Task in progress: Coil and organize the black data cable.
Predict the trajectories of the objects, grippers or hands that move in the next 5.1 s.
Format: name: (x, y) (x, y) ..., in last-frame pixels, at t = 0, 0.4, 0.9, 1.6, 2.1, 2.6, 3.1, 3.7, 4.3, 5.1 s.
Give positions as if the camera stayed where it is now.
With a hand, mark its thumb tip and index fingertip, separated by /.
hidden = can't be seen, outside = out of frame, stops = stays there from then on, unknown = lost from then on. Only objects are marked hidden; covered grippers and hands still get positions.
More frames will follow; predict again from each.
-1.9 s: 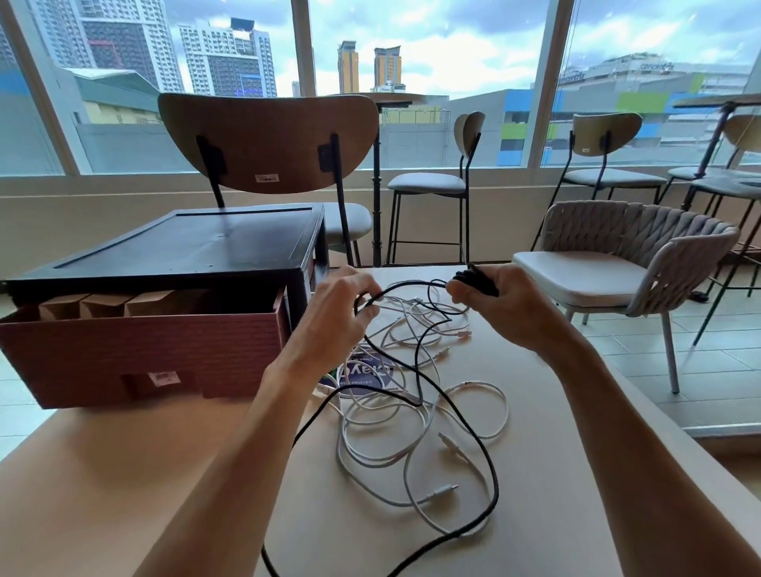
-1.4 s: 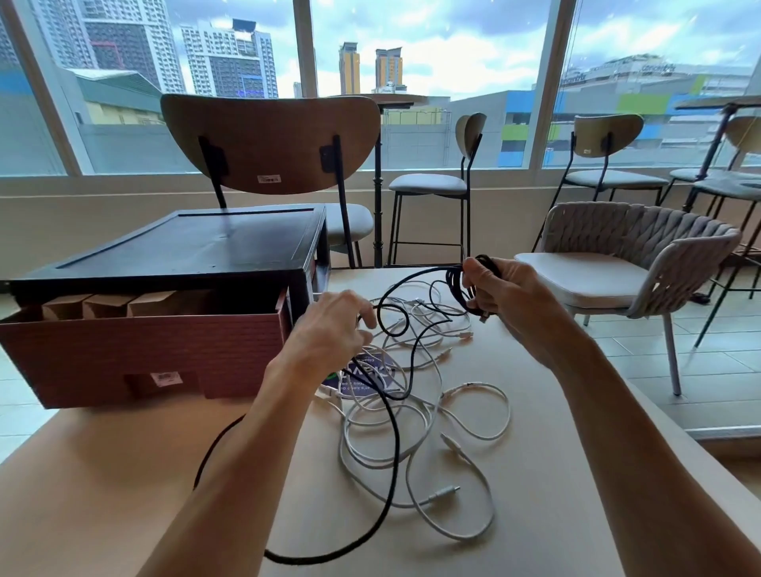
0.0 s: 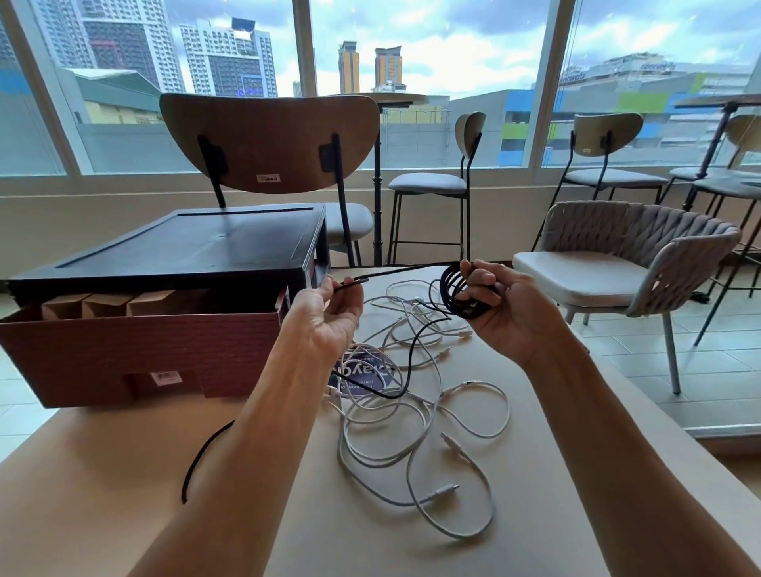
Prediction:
black data cable: (452, 292) (466, 281) (468, 273) (457, 278) (478, 266) (449, 299) (471, 281) (474, 282) (439, 315) (463, 304)
left hand: (335, 279)/(339, 278) (346, 269)/(356, 255) (383, 305)/(393, 304) (377, 319)/(392, 304) (418, 337)/(431, 321) (347, 308)/(380, 266) (390, 341)/(425, 321) (420, 329)/(419, 339) (353, 290)/(372, 272) (282, 224)/(304, 237)
right hand: (471, 262)/(459, 264) (488, 255)/(480, 255) (496, 246)/(486, 241) (487, 253)/(455, 245) (513, 238)/(502, 232) (472, 256)/(444, 276) (489, 250)/(470, 241) (467, 266)/(453, 259) (425, 333)/(442, 345) (451, 291)/(463, 311)

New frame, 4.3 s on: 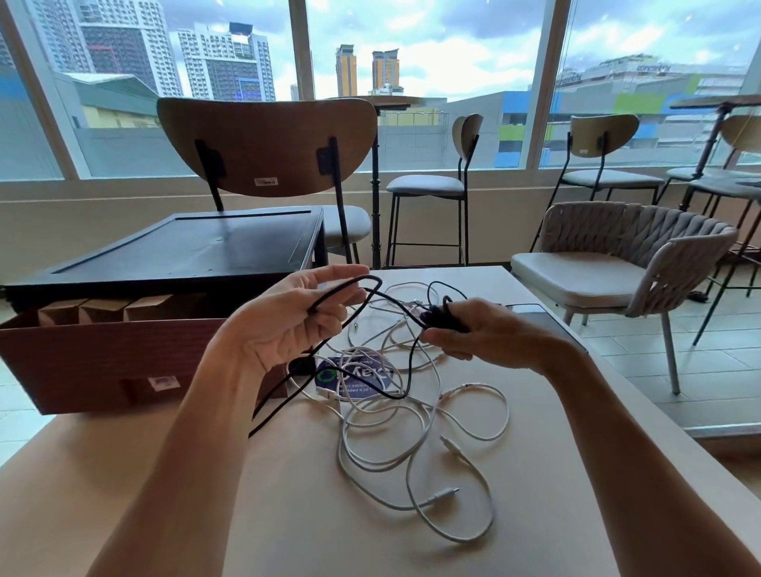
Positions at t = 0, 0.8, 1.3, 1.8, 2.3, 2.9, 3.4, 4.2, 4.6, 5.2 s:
black data cable: (438, 318) (461, 306) (450, 305) (442, 303) (452, 292) (478, 262) (487, 259) (454, 286) (471, 277) (484, 273)
left hand: (350, 293)/(370, 275) (279, 228)/(301, 241) (404, 309)/(405, 275) (378, 290)/(376, 307) (371, 288)/(369, 307) (371, 303)/(378, 312) (394, 317)/(402, 332) (402, 292)/(407, 283) (407, 299)/(406, 279) (410, 263)/(416, 256)
right hand: (424, 336)/(441, 347) (449, 294)/(461, 313) (449, 282)/(463, 307) (464, 263)/(453, 286) (475, 256)/(474, 268) (502, 246)/(470, 232) (500, 244)/(481, 225) (430, 311)/(438, 301) (443, 296)/(461, 296) (468, 277)/(469, 297)

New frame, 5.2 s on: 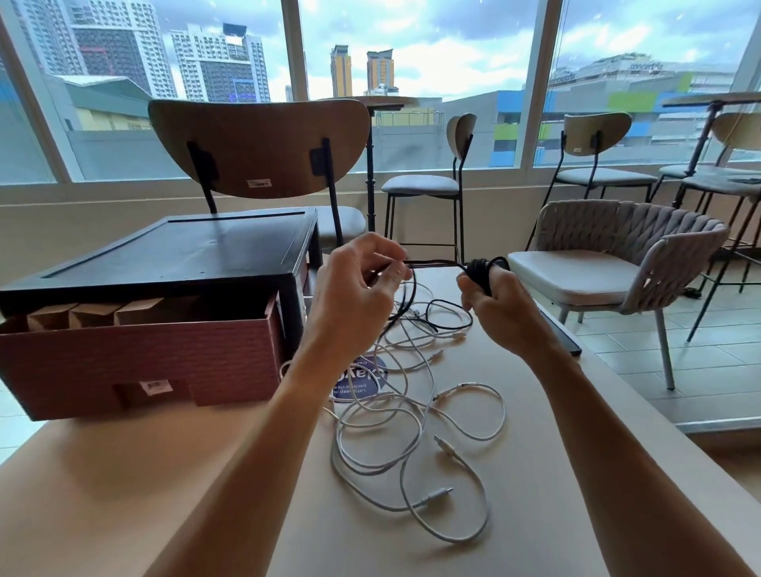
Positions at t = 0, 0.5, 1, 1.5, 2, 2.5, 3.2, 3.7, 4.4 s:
black data cable: (476, 272) (450, 299) (429, 305) (421, 307) (472, 288) (427, 292) (420, 300) (482, 282) (445, 269)
left hand: (401, 264)/(407, 256) (330, 253)/(331, 246) (320, 243)/(303, 212) (350, 270)/(357, 263) (365, 307)/(369, 293) (312, 260)/(346, 270) (413, 329)/(429, 291) (337, 307)/(337, 297) (409, 289)/(397, 264)
right hand: (461, 276)/(462, 296) (438, 305)/(451, 329) (452, 274)/(445, 284) (443, 275)/(435, 282) (485, 263)/(478, 265) (442, 279)/(433, 290) (443, 284)/(435, 300) (482, 258)/(472, 266) (428, 273)/(434, 290)

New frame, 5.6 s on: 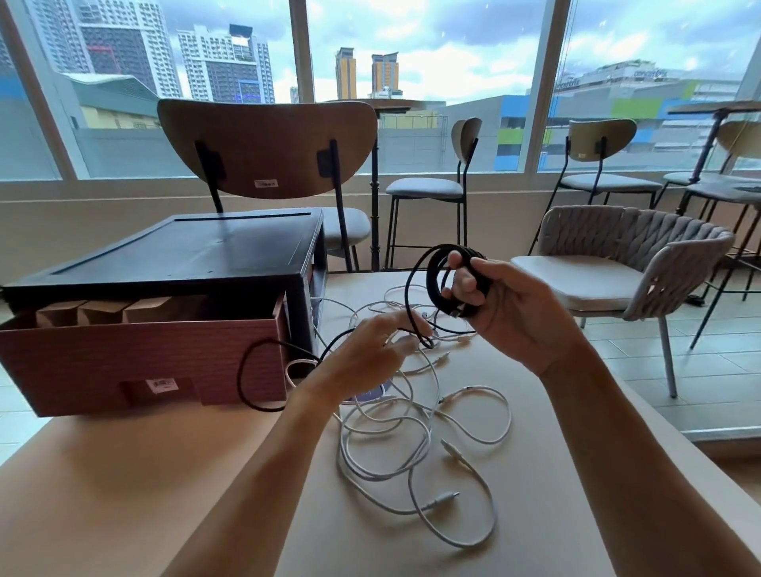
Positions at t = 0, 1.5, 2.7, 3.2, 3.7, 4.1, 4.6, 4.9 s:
black data cable: (440, 283) (478, 279) (439, 306) (425, 319) (429, 314) (426, 318) (481, 272) (501, 266)
left hand: (416, 338)/(435, 334) (402, 279)/(407, 281) (411, 298)/(430, 268) (413, 306)/(427, 289) (420, 303)/(425, 301) (381, 267)/(376, 289) (329, 279)/(344, 274) (330, 274)/(338, 276)
right hand: (471, 265)/(447, 261) (435, 306)/(450, 280) (449, 282)/(471, 307) (438, 281)/(449, 309) (446, 271)/(442, 294) (444, 279)/(442, 304) (517, 245)/(517, 260) (542, 241)/(535, 254)

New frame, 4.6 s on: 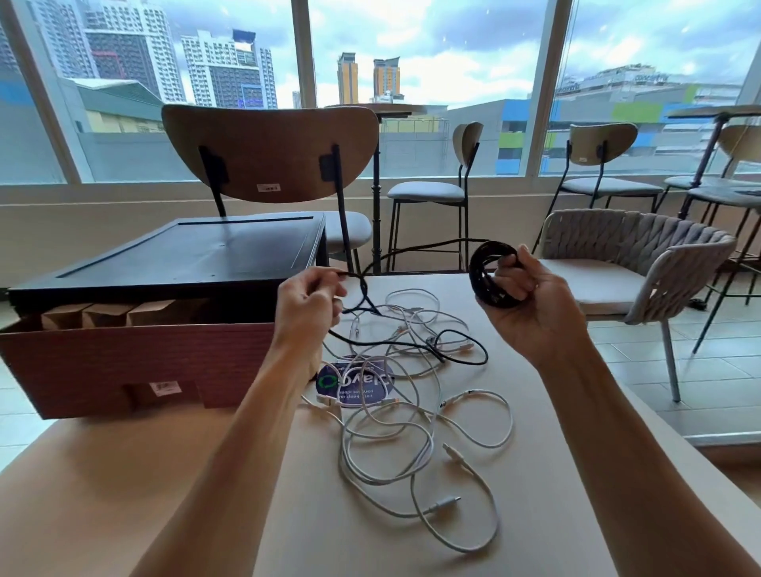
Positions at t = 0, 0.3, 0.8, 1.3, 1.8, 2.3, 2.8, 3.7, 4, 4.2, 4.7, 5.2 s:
black data cable: (482, 276) (502, 270) (473, 268) (494, 270) (423, 284) (427, 285) (447, 299) (499, 283) (491, 285) (474, 288) (539, 275) (449, 293)
left hand: (331, 282)/(346, 278) (332, 277)/(340, 279) (383, 294)/(384, 288) (410, 333)/(414, 311) (394, 280)/(394, 271) (404, 276)/(370, 289) (386, 301)/(376, 295) (332, 233)/(331, 223) (290, 208)/(297, 206) (327, 236)/(331, 199) (377, 318)/(394, 337) (347, 261)/(336, 244)
right hand: (517, 249)/(518, 264) (542, 246)/(535, 258) (512, 238)/(503, 254) (536, 249)/(530, 262) (446, 253)/(434, 279) (442, 255)/(430, 275) (469, 264)/(460, 281) (484, 270)/(493, 293) (500, 254)/(495, 279) (496, 249)/(490, 274) (582, 253)/(580, 260) (473, 258)/(465, 275)

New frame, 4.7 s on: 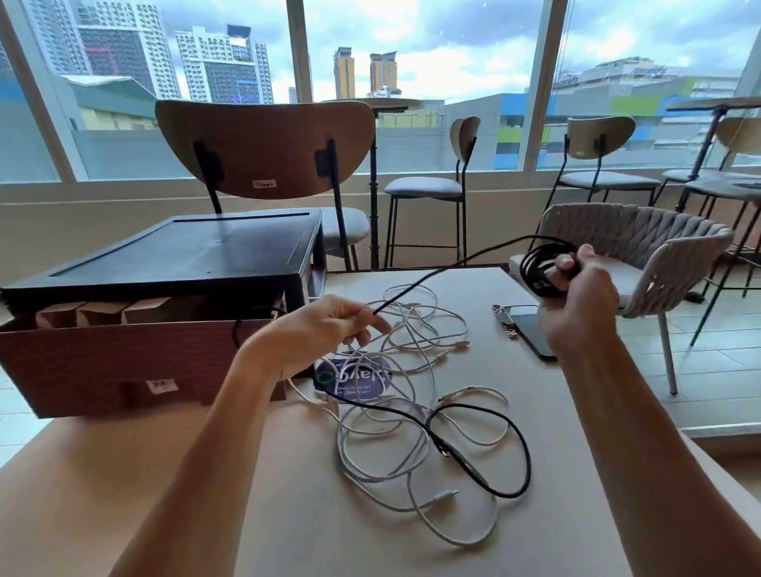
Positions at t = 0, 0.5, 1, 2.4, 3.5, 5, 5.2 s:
black data cable: (535, 269) (446, 287) (472, 271) (443, 305) (488, 275) stops
left hand: (373, 313)/(391, 333) (342, 257)/(331, 239) (400, 325)/(407, 337) (369, 295)/(367, 302) (354, 299)/(359, 292) (381, 324)/(363, 315) (394, 354)/(379, 333)
right hand: (578, 246)/(576, 254) (469, 252)/(461, 270) (470, 261)/(457, 250) (467, 272)/(453, 288) (508, 252)/(497, 258) (503, 260)/(502, 264) (503, 260)/(501, 265)

